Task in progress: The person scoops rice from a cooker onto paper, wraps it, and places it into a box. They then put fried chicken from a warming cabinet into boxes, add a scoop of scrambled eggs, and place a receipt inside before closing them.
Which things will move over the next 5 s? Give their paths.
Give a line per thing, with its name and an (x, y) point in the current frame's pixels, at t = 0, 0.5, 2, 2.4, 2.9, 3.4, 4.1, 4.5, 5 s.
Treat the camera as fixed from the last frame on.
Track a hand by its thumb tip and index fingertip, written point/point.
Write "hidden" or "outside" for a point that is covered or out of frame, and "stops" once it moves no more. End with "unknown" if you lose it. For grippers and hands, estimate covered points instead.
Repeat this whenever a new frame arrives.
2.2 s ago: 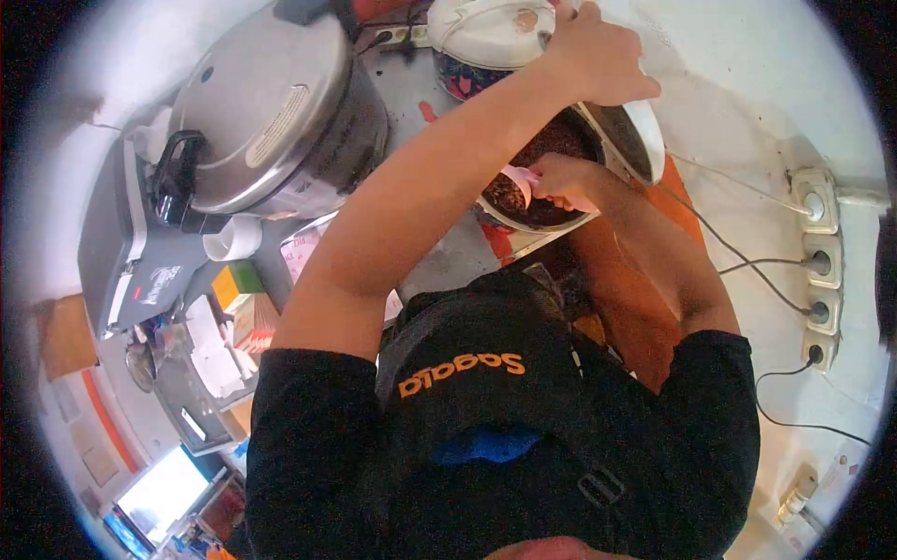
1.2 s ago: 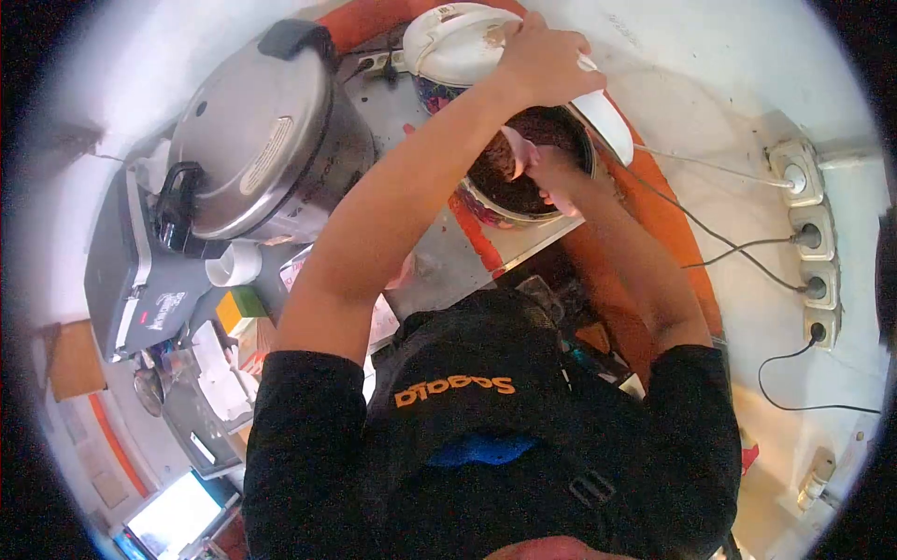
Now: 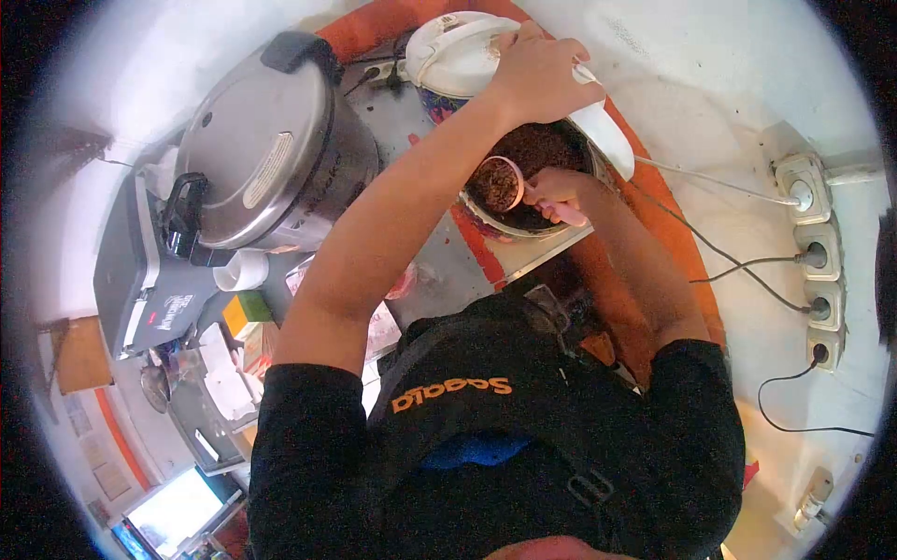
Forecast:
pink plastic scoop: (512, 189) (532, 158) (354, 308) (353, 306) (340, 308) (338, 311) (371, 249) (423, 215) (417, 224)
white rice cooker lid: (598, 123) (604, 117) (526, 163) stops
rice portion in printed wrapping paper: hidden hidden (336, 307) (339, 306) (334, 309) (335, 309) (337, 309) (327, 314) (318, 319)
left hand: (595, 95)/(582, 61) (596, 87)/(586, 54) (325, 321)/(316, 316) (310, 322)/(317, 321) (310, 330)/(305, 325) (312, 329)/(307, 323) (298, 289)/(287, 280) (298, 296)/(300, 286) (313, 332)/(313, 327)
right hand: (523, 201)/(534, 201) (536, 178)/(538, 182) (349, 329)/(353, 327) (348, 328)/(353, 326) (356, 324)/(334, 304) (357, 333)/(332, 310) (377, 289)/(378, 252) (429, 249)/(425, 227) (328, 321)/(310, 301)

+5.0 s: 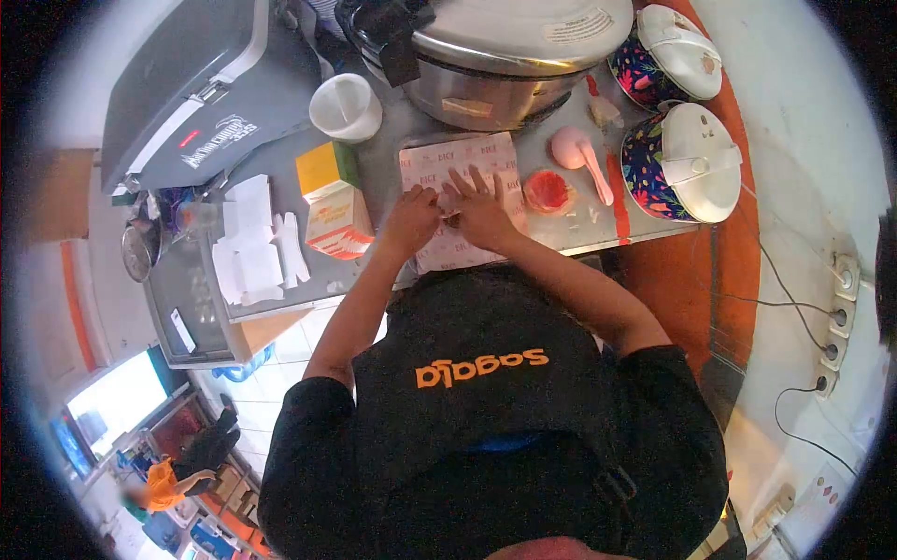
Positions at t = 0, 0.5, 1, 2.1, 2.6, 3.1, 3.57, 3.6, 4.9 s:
rice portion in printed wrapping paper: (451, 204) (464, 219) (461, 225) (460, 204) (462, 223) (462, 211) (463, 226) (460, 223) (523, 290)
left hand: (434, 217)/(434, 211) (419, 209)/(415, 202) (449, 227)/(451, 221) (441, 206)/(437, 194) (437, 233)/(436, 216) (435, 224)/(435, 220) (443, 242)/(438, 222) (445, 246)/(438, 224) outside
right hand: (467, 211)/(456, 180) (489, 234)/(468, 208) (477, 237)/(474, 216) (477, 189)/(479, 184) (485, 223)/(481, 203) (488, 203)/(489, 196) (458, 204)/(467, 192) (451, 207)/(463, 189) (520, 282)/(529, 274)

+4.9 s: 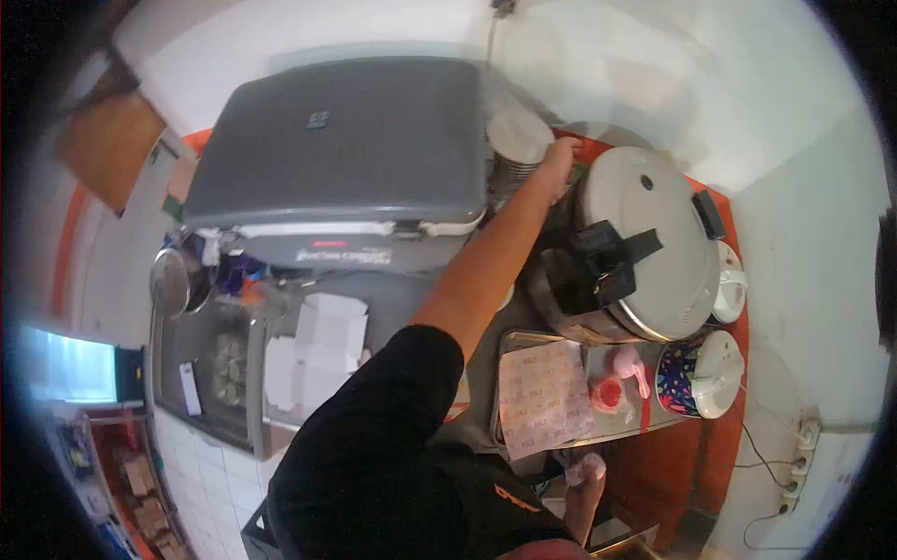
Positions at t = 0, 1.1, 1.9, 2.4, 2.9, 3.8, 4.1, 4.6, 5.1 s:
rice portion in printed wrapping paper: (587, 470) (579, 503) outside outside outside outside stops
small yellow, orange and white carton: hidden (689, 85) (495, 533) outside outside outside stops
left hand: (578, 140)/(584, 147) (658, 117)/(673, 105) outside outside unknown
right hand: (589, 466)/(592, 459) (578, 499)/(586, 494) outside outside outside outside outside outside outside

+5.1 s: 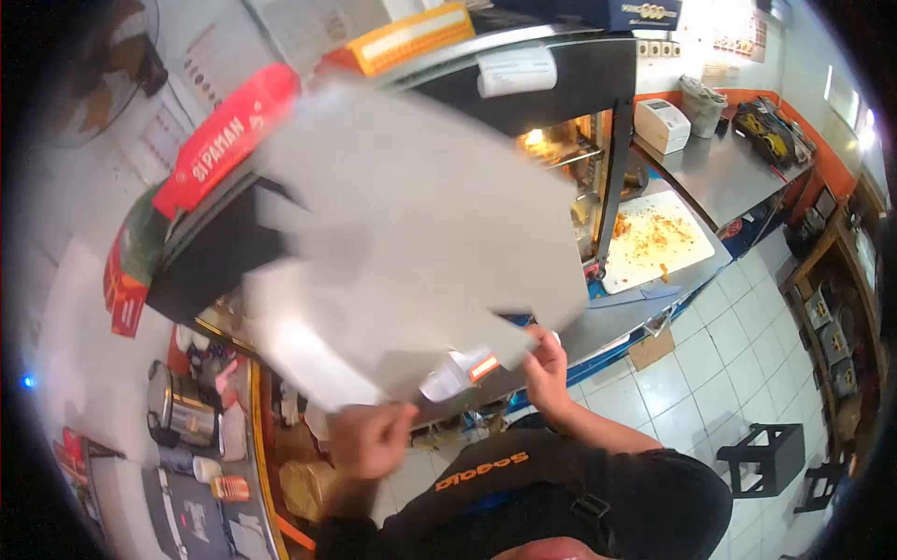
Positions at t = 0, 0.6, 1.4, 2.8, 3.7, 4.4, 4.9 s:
rice portion in printed wrapping paper: (545, 348) (545, 348) hidden hidden (534, 342) (394, 389) (394, 389)
small yellow, orange and white carton: (460, 374) (460, 374) (460, 374) (460, 374) (460, 374) (455, 366) (493, 372)
large red and green takeaway box: (413, 245) (430, 411) (328, 483) (390, 493) (401, 444) (396, 417) (404, 384)
left hand: (408, 410)/(395, 412) (429, 464)/(438, 454) outside (374, 512)/(374, 499) (380, 478)/(381, 486) (379, 452)/(380, 453) (386, 409)/(386, 408)
right hand: (518, 350)/(518, 338) (427, 444)/(408, 435) (342, 493)/(325, 478) (385, 506)/(377, 497) (516, 352)/(524, 335) (428, 385)/(421, 381) (492, 386)/(490, 383)

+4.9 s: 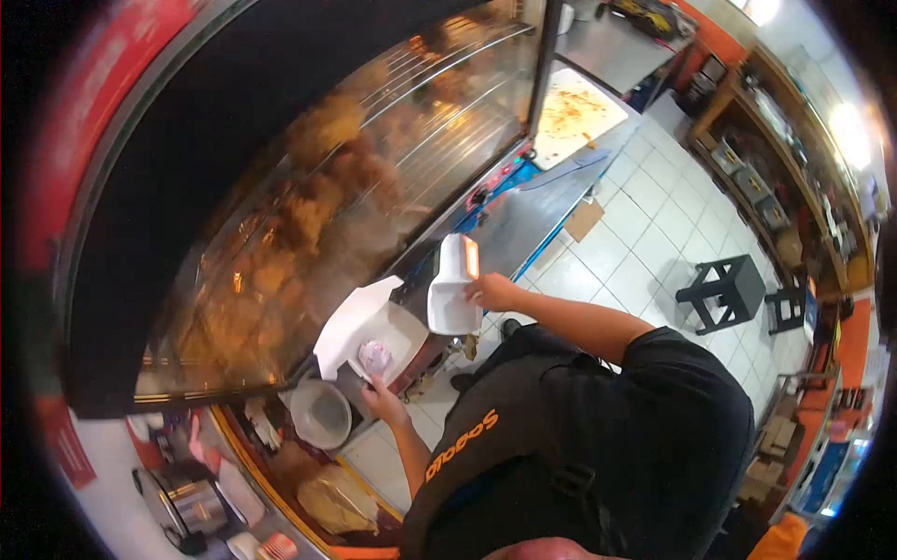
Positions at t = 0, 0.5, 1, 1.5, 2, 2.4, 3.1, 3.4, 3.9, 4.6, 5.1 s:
small yellow, orange and white carton: (455, 287) (442, 294) (463, 277) (490, 235) (483, 245) stops
clear plastic glove: hidden hidden (493, 70) (477, 74) (603, 122) (593, 117) (575, 132) (572, 134) (570, 149) (554, 155) (553, 169)
left hand: (374, 376)/(372, 376) (482, 319)/(473, 314) (499, 296)/(490, 279) (546, 222)/(524, 199) (588, 150)/(585, 142) (613, 150)/(610, 140) (549, 152)/(542, 139) (541, 160)/(539, 141) (543, 168)/(528, 158) (544, 194)/(529, 174) (525, 213)/(505, 182)
right hand: (474, 297)/(469, 296) (542, 205)/(526, 201) (544, 112)/(538, 111) (474, 77)/(472, 83) (600, 138)/(603, 126) (594, 144)/(596, 142) (584, 169)/(574, 163) (585, 177)/(579, 175) (587, 194)/(581, 196) (572, 191)/(566, 183) (569, 206)/(565, 203)

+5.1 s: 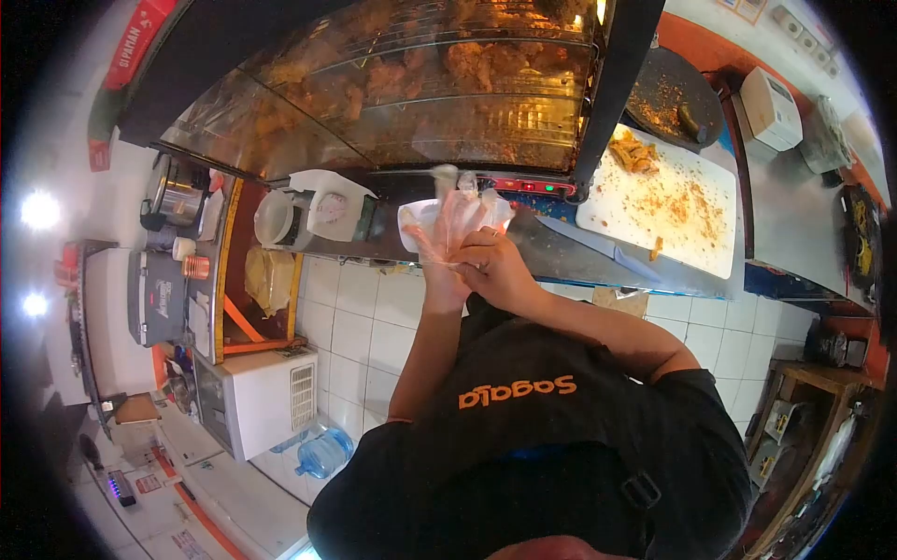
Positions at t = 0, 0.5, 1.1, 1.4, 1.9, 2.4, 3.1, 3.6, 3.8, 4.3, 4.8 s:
clear plastic glove: (454, 221) (404, 244) (288, 156) (283, 161) (266, 180) (277, 163) (267, 158) (263, 188) (269, 215) (411, 240) (655, 106)
sliding glass cabinet door: (259, 126) (259, 126) (276, 137) (329, 119) (406, 104) (406, 104) (406, 104) (406, 104) (406, 104) (406, 104) hidden
piece of fried chicken: hidden hidden hidden hidden hidden (269, 159) (262, 148) (258, 160) (267, 178) (476, 225) (667, 89)
left hand: (402, 230)/(451, 193) (355, 242)/(392, 192) (269, 140)/(256, 153) (270, 148)/(262, 150) (255, 166)/(253, 159) (278, 147)/(274, 152) (270, 138)/(266, 141) (264, 161)/(256, 163) (271, 195)/(260, 194) (458, 245)/(471, 212) (675, 100)/(660, 84)
right hand: (463, 267)/(457, 260) (439, 303)/(433, 297) (507, 242)/(506, 228) (443, 240)/(446, 226) (401, 233)/(405, 223) (407, 240)/(409, 229) (418, 255)/(418, 244) (425, 262)/(428, 252) (427, 259)/(428, 251) (583, 270)/(584, 260) (744, 354)/(745, 347)

